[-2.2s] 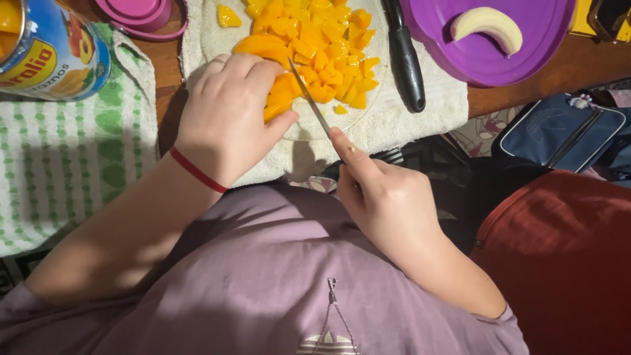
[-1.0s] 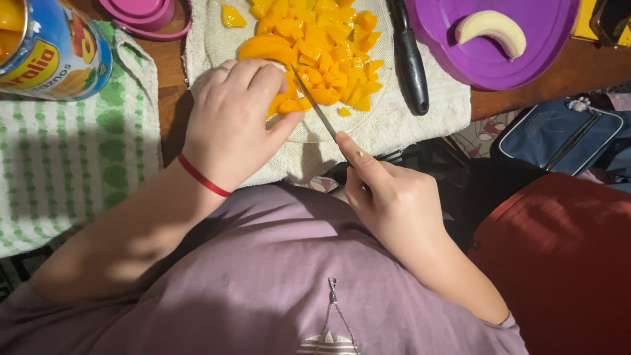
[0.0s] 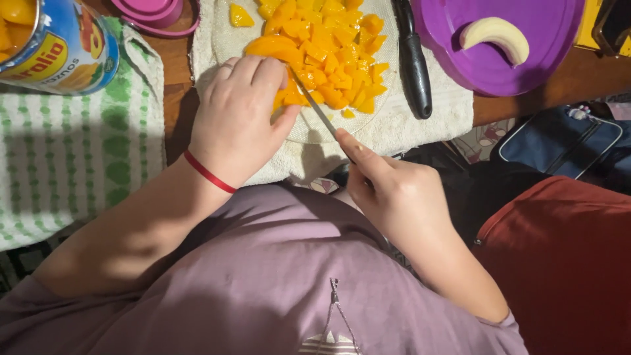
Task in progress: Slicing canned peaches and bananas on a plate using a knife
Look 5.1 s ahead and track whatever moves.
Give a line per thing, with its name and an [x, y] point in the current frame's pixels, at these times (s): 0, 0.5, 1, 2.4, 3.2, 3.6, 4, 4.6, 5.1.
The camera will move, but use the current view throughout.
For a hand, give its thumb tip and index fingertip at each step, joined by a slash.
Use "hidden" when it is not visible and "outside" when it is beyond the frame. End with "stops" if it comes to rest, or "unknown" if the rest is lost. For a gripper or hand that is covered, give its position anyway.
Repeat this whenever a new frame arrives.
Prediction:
small kitchen knife with steel blade: [330, 127] [326, 135] [319, 142] [305, 139] [297, 145] [300, 151] [344, 149] [331, 113] [313, 97]
peach slice: [281, 99] [280, 99] [265, 104] [266, 98] [252, 105] [264, 99] hidden hidden hidden
left hand: [292, 102]/[276, 92] [287, 101]/[273, 94] [270, 110]/[262, 99] [260, 101]/[252, 102] [258, 104]/[246, 105] [255, 99]/[247, 103] [304, 123]/[303, 95] [277, 67]/[268, 41] [275, 62]/[264, 53]
right hand: [365, 165]/[341, 134] [354, 166]/[332, 135] [352, 175]/[327, 143] [332, 175]/[311, 141] [328, 185]/[306, 150] [327, 191]/[308, 153] [369, 185]/[354, 151] [350, 157]/[339, 116] [328, 141]/[319, 100]

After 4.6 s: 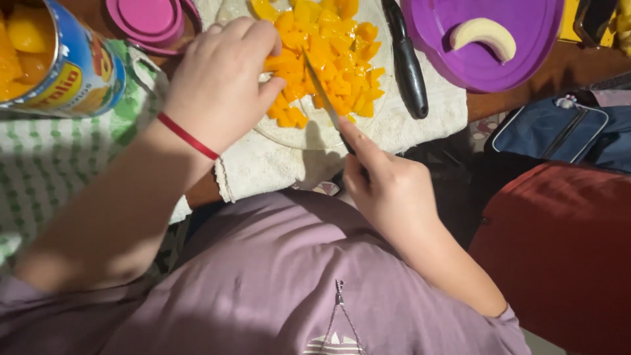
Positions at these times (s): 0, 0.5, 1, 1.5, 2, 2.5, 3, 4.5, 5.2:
small kitchen knife with steel blade: [335, 118] [316, 104] [309, 99] [313, 94] [315, 108] [297, 90] [296, 107] [282, 107] [299, 105]
peach slice: [279, 62] [279, 64] [276, 65] [270, 58] [270, 54] [264, 57] [266, 50] [254, 54] [249, 60]
left hand: [280, 77]/[271, 53] [278, 73]/[267, 64] [273, 67]/[264, 62] [266, 68]/[253, 56] [265, 62]/[254, 52] [257, 68]/[247, 58] [255, 63]/[247, 45] [234, 63]/[235, 70] [243, 62]/[235, 42]
right hand: [356, 160]/[344, 121] [333, 145]/[322, 106] [326, 135]/[313, 100] [338, 133]/[321, 98] [347, 143]/[323, 112] [327, 126]/[303, 93] [322, 142]/[302, 110] [309, 145]/[288, 109] [326, 142]/[305, 108]

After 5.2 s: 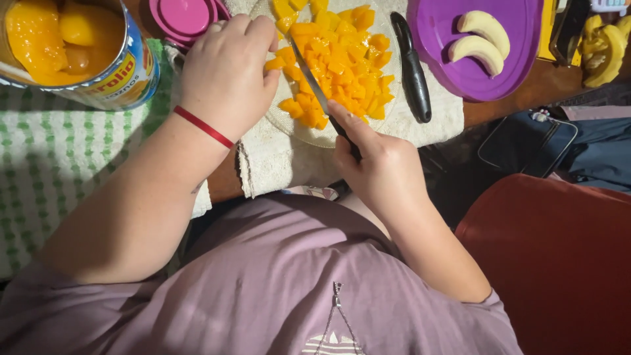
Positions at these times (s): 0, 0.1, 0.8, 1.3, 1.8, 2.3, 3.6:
small kitchen knife with steel blade: [325, 105] [322, 103] [324, 119] [319, 140] [373, 100] [375, 106] [440, 145]
left hand: [271, 66]/[267, 46] [278, 68]/[267, 49] [272, 60]/[270, 48] [262, 29]/[272, 19] [275, 37]/[278, 20] [284, 48]/[286, 30] [290, 104]/[252, 53]
right hand: [348, 140]/[332, 107] [343, 139]/[328, 107] [350, 152]/[331, 121] [343, 177]/[328, 146] [384, 140]/[381, 105] [395, 145]/[384, 110] [450, 179]/[452, 151]

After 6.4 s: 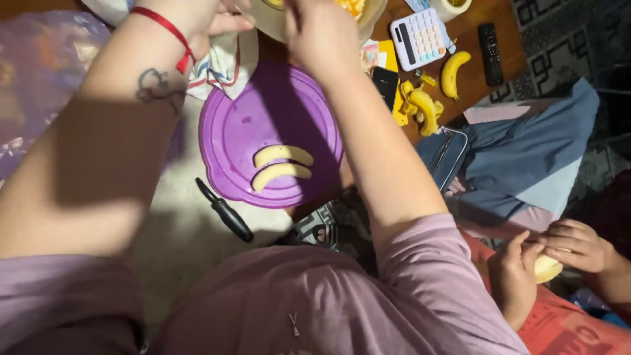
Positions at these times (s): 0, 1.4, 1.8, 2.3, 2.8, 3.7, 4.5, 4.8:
small kitchen knife with steel blade: hidden [382, 48] [363, 89] [379, 112] [368, 142] [291, 233] [154, 286] [139, 298]
clear glass plate: [271, 8] [128, 237] [130, 247] [120, 244] stops
peeled banana: [280, 171] [280, 171] [280, 171] [280, 171] [304, 173] [113, 260] [103, 294] [100, 305]
peeled banana: [284, 153] [284, 153] [284, 153] [284, 153] [311, 162] [132, 267] [104, 255] [104, 255]
left hand: [225, 4]/[245, 6] [123, 298]/[104, 273] [137, 292]/[112, 286] [269, 189]/[283, 151] [288, 166]/[298, 148] [102, 273]/[98, 245] [112, 306]/[112, 285] [105, 319]/[109, 293]
right hand: [294, 11]/[296, 14] [389, 66]/[391, 42] [373, 108]/[372, 86] [383, 135]/[386, 114] [369, 160]/[375, 142] [292, 266]/[304, 238] [176, 302]/[161, 296] [122, 316]/[146, 292]

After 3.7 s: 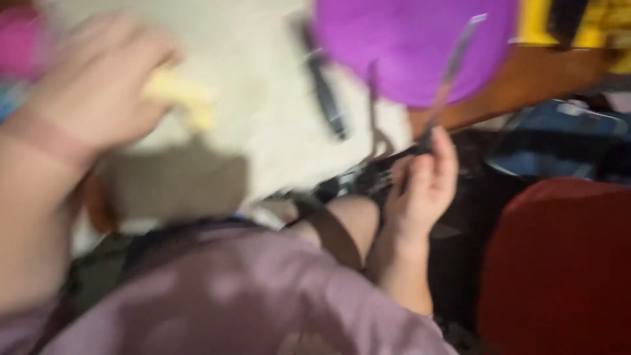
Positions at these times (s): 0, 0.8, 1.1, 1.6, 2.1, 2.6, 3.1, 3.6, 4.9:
small kitchen knife with steel blade: [434, 118] [268, 113] [240, 125] [257, 112] [212, 114] [226, 92] [220, 84] [212, 79] hidden
peeled banana: [182, 92] [150, 125] [143, 137] [146, 136] [141, 140] [159, 125] [164, 117] [174, 111] [118, 113]
peeled banana: [200, 113] [178, 79] stops
left hand: [164, 102]/[175, 61] [189, 131]/[200, 101] [181, 138]/[198, 105] [170, 127]/[203, 110] [162, 136]/[208, 113] [169, 110]/[204, 98] [174, 102]/[207, 90] [187, 99]/[210, 97] [83, 65]/[165, 74]
right hand: [424, 158]/[440, 133] [281, 151]/[272, 131] [203, 144]/[242, 127] [227, 134]/[260, 119] [192, 147]/[215, 126] [208, 129]/[226, 87] [207, 122]/[222, 96] [199, 119]/[218, 113] [132, 171]/[197, 147]

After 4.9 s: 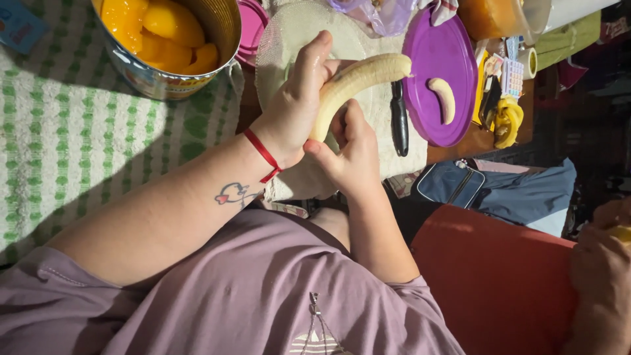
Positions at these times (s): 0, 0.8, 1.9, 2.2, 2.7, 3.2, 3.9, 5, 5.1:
small kitchen knife with steel blade: hidden hidden [410, 89] [398, 84] [387, 77] [382, 86] [378, 82] [362, 85] [362, 88]
peeled banana: [347, 84] [354, 83] [364, 94] [357, 95] [354, 95] [349, 93] [349, 93] [341, 99] [341, 99]
left hand: [324, 39]/[354, 63] [343, 48]/[368, 59] [363, 111]/[371, 89] [358, 109]/[365, 90] [358, 107]/[368, 93] [357, 105]/[367, 98] [359, 104]/[362, 104] [351, 109]/[340, 97] [351, 108]/[339, 96]
right hand: [307, 144]/[340, 134] [313, 140]/[314, 143] [397, 115]/[383, 112] [393, 111]/[370, 108] [379, 110]/[364, 106] [381, 106]/[361, 112] [378, 104]/[352, 106] [365, 108]/[345, 123] [367, 107]/[345, 124]

